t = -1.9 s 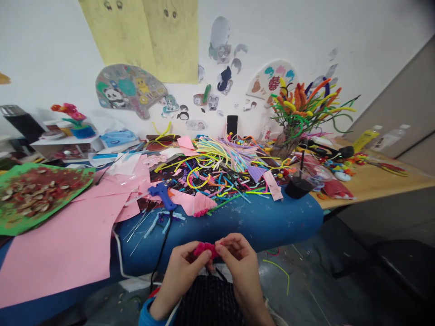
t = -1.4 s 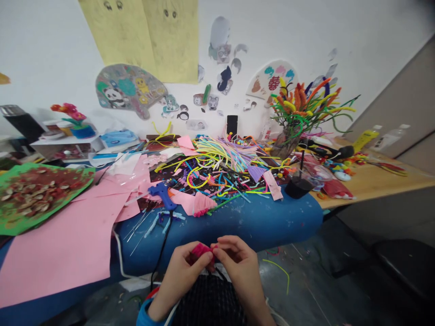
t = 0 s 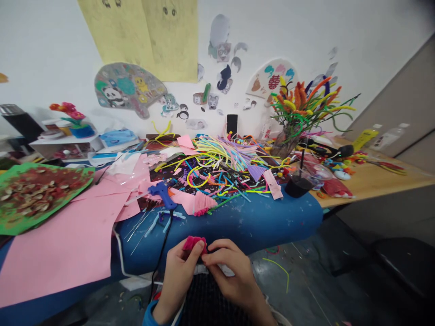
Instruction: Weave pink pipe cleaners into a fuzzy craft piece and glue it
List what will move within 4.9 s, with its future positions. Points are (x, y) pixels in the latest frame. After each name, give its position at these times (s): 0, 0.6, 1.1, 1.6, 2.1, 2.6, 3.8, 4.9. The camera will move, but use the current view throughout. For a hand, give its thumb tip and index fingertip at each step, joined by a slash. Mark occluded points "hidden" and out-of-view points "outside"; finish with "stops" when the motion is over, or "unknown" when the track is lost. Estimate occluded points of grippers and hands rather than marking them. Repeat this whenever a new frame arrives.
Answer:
small magenta woven pipe cleaner piece: (196, 245) (207, 247) (209, 246) (210, 244) (224, 223) (222, 198) (212, 190) (210, 188)
light pink fuzzy pipe cleaner wedge: (204, 204) (204, 204) (204, 204) (204, 204) (204, 204) (205, 195) (202, 187) (199, 188)
left hand: (204, 242)/(205, 247) (202, 238)/(211, 256) (207, 248)/(208, 253) (209, 248)/(210, 253) (211, 224)/(219, 222) (197, 202)/(208, 189) (201, 199)/(206, 194) (199, 200)/(206, 195)
right hand: (209, 264)/(202, 268) (212, 247)/(211, 245) (208, 252)/(209, 249) (210, 247)/(210, 248) (219, 224)/(219, 224) (218, 199)/(218, 201) (210, 192)/(210, 195) (207, 189)/(207, 195)

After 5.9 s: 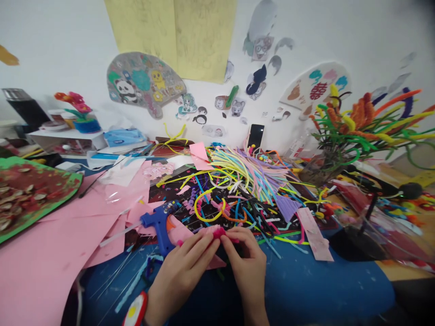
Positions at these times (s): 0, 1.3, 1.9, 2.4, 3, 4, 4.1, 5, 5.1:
small magenta woven pipe cleaner piece: (219, 234) (213, 248) (229, 268) (206, 249) (216, 188) (198, 184) (195, 184) (210, 191) (210, 192)
light pink fuzzy pipe cleaner wedge: (207, 235) (211, 250) stops
black scissors: (254, 213) (254, 213) (254, 213) (262, 214) (271, 214) (231, 211) (232, 213) stops
left hand: (204, 257)/(220, 242) (206, 244)/(215, 241) (224, 266)/(231, 268) (211, 247)/(220, 245) (224, 188)/(217, 184) (195, 177)/(193, 176) (192, 175)/(190, 176) (212, 184)/(207, 181) (212, 184)/(208, 181)
right hand: (225, 237)/(225, 240) (217, 252)/(216, 250) (233, 269)/(228, 273) (265, 223)/(266, 219) (272, 220)/(270, 217) (232, 234)/(229, 222) (233, 236)/(231, 225) (229, 237)/(218, 221) (230, 236)/(219, 218)

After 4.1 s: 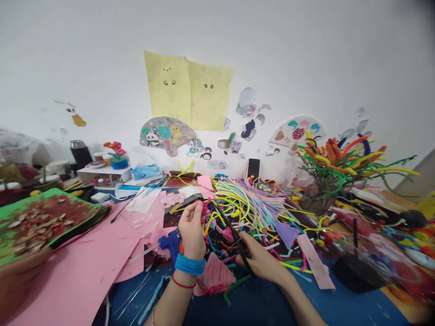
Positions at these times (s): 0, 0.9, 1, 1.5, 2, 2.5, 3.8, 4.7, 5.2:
small magenta woven pipe cleaner piece: (205, 209) (216, 214) (216, 215) (217, 214) (221, 215) (220, 216) (215, 216) outside (233, 323)
black scissors: (235, 235) (232, 237) (233, 236) (234, 236) (237, 237) (237, 239) (240, 223) hidden hidden
left hand: (203, 202)/(201, 203) (217, 209)/(213, 207) (217, 209)/(214, 207) (219, 209)/(216, 208) (222, 210)/(220, 209) (221, 210)/(219, 210) (217, 208)/(217, 210) outside (217, 318)/(229, 316)
right hand: (236, 257)/(234, 248) (233, 255)/(223, 243) (233, 254)/(224, 240) (235, 257)/(226, 244) (236, 255)/(227, 241) (235, 253)/(227, 246) (236, 237)/(238, 235) unknown

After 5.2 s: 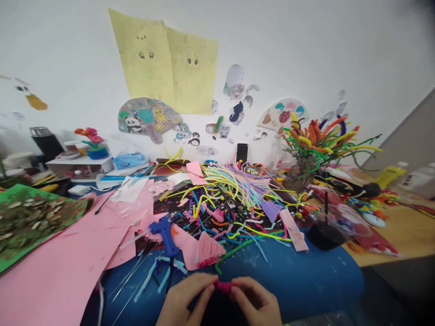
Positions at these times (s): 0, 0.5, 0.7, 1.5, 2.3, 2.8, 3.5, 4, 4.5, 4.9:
small magenta woven pipe cleaner piece: (224, 287) (237, 254) (238, 254) (242, 256) stops
light pink fuzzy pipe cleaner wedge: (209, 251) (214, 248) (212, 249) (170, 249) hidden hidden (156, 244) (165, 248) (140, 226) (146, 246)
blue hot glue gun: (164, 230) (164, 230) (164, 230) (164, 230) (166, 221) (182, 211) (194, 216) (195, 216) (200, 228) (208, 242)
left hand: (210, 285)/(220, 282) (207, 250)/(206, 228) (208, 254)/(211, 232) (153, 263)/(158, 236) unknown
right hand: (233, 284)/(229, 284) (233, 263)/(233, 248) (222, 269)/(219, 246) (172, 251)/(181, 218) (169, 231)/(169, 225) (179, 229)/(177, 216) (189, 231)/(182, 232) (191, 233)/(185, 224) (195, 238)/(184, 241) (186, 251)/(185, 251)

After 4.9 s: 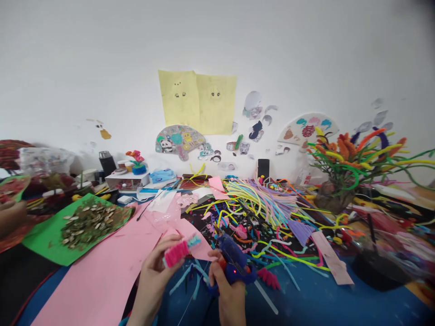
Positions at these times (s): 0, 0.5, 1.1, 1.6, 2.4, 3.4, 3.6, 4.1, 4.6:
light pink fuzzy pipe cleaner wedge: (179, 251) (194, 276) (170, 249) (168, 261) (168, 262) (166, 262) (166, 262) (168, 264) (167, 268)
blue hot glue gun: (233, 254) (231, 253) (217, 269) (212, 277) hidden (210, 275) stops
left hand: (184, 253)/(179, 242) (178, 261)/(188, 246) (168, 246)/(169, 242) (164, 253)/(164, 248) (165, 252)/(162, 257) (166, 250)/(161, 263) (166, 250)/(160, 261) (167, 257)/(163, 255) (167, 260)/(163, 257)
right hand: (213, 260)/(212, 261) (208, 263)/(207, 261) (203, 270)/(207, 265) (201, 278)/(200, 287) unknown

